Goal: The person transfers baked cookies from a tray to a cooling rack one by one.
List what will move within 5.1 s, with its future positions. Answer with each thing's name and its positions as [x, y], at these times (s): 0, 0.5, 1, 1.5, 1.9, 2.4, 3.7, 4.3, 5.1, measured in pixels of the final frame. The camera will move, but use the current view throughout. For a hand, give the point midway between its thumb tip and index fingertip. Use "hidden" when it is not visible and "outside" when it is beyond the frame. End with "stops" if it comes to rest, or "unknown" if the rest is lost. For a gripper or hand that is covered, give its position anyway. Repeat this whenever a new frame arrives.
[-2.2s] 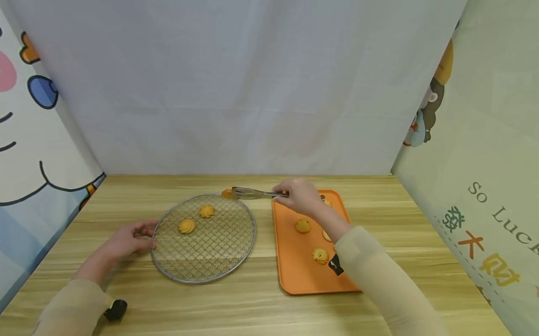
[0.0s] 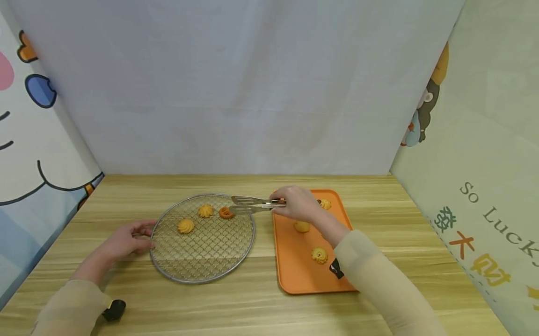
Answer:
metal tongs: [269, 203] [281, 196] [300, 190] [318, 194] [332, 205] [336, 220] [336, 222] [335, 221] [318, 205]
round golden speckled cookie: [302, 226] [302, 226] [302, 226] [302, 226] [302, 226] [302, 226] [301, 225] [300, 225] [282, 208]
right hand: [268, 204] [280, 196] [297, 192] [315, 196] [327, 206] [332, 219] [330, 223] [330, 221] [314, 206]

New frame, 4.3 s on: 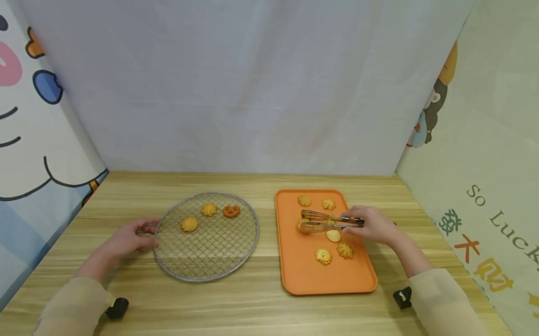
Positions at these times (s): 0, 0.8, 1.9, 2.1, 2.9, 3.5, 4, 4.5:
metal tongs: [339, 222] [322, 205] [273, 194] [261, 196] [241, 212] [236, 219] [237, 219] [253, 211]
round golden speckled cookie: [304, 225] [286, 208] [235, 194] [226, 197] [208, 213] [207, 226] stops
right hand: [334, 222] [319, 207] [273, 195] [263, 196] [244, 212] [239, 217] [241, 216] [256, 210]

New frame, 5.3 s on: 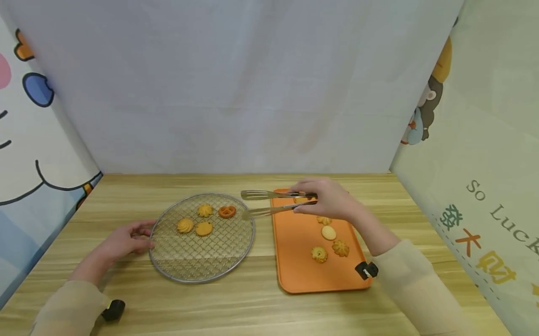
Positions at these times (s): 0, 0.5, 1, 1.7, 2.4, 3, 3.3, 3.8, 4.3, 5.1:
metal tongs: [287, 201] [318, 211] [343, 224] [355, 240] [353, 244] [353, 244] [350, 240] [343, 224] [335, 209] [297, 193]
pale yellow swirl cookie: [319, 254] [319, 254] [319, 254] [319, 254] [319, 254] [316, 251] [313, 247] [304, 230] [294, 213] [256, 195]
right hand: [286, 202] [314, 211] [337, 223] [349, 238] [347, 242] [347, 240] [344, 237] [338, 223] [330, 208] [295, 194]

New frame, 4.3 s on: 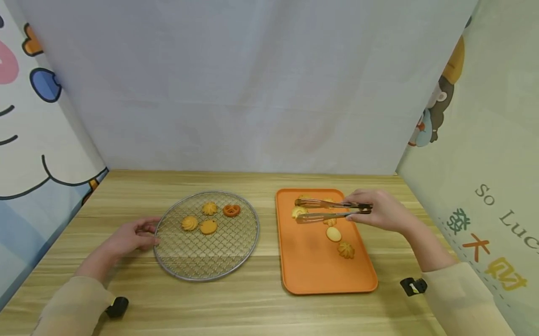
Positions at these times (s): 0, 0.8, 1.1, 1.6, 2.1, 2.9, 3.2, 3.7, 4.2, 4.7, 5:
metal tongs: [341, 210] [303, 194] [289, 193] [271, 202] [260, 212] [259, 218] [259, 218] [266, 210] [283, 201] [301, 198] [313, 195]
pale yellow swirl cookie: [300, 214] [262, 195] [249, 194] [235, 203] [228, 215] [230, 224] stops
right hand: [337, 210] [301, 195] [289, 194] [272, 202] [262, 211] [261, 216] [261, 216] [269, 209] [282, 200] [298, 197] [310, 196]

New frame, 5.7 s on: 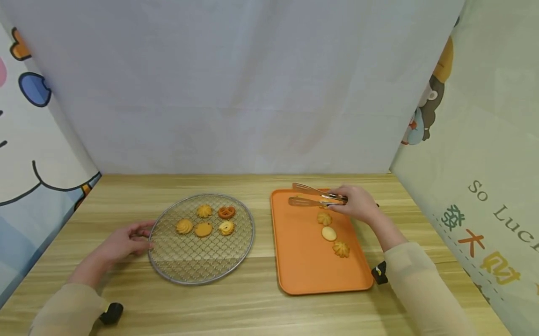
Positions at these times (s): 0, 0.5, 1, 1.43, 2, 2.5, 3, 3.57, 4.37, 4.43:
metal tongs: [325, 199] [327, 199] [327, 200] [327, 200] [327, 201] [330, 195] [328, 191] [320, 188] [296, 189] [292, 190]
round golden speckled cookie: [300, 200] [300, 200] [300, 200] [301, 200] [302, 200] [301, 195] [297, 189] [285, 186] [254, 188] [251, 189]
right hand: [321, 199] [324, 201] [323, 200] [324, 201] [324, 200] [327, 196] [325, 192] [318, 189] [295, 192] [292, 193]

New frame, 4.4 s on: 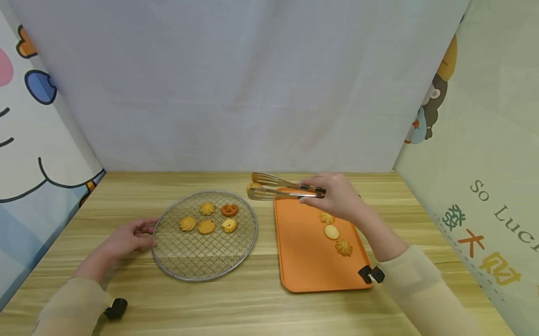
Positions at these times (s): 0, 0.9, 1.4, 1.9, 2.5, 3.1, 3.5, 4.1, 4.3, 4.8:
metal tongs: [295, 189] [247, 212] [222, 231] [216, 232] [212, 237] [213, 237] [216, 231] [232, 217] [241, 213] [269, 200]
round golden speckled cookie: [254, 188] [205, 212] [184, 233] [181, 238] [180, 246] stops
right hand: [294, 192] [250, 212] [229, 226] [221, 229] [218, 231] [219, 232] [223, 226] [236, 215] [244, 211] [270, 199]

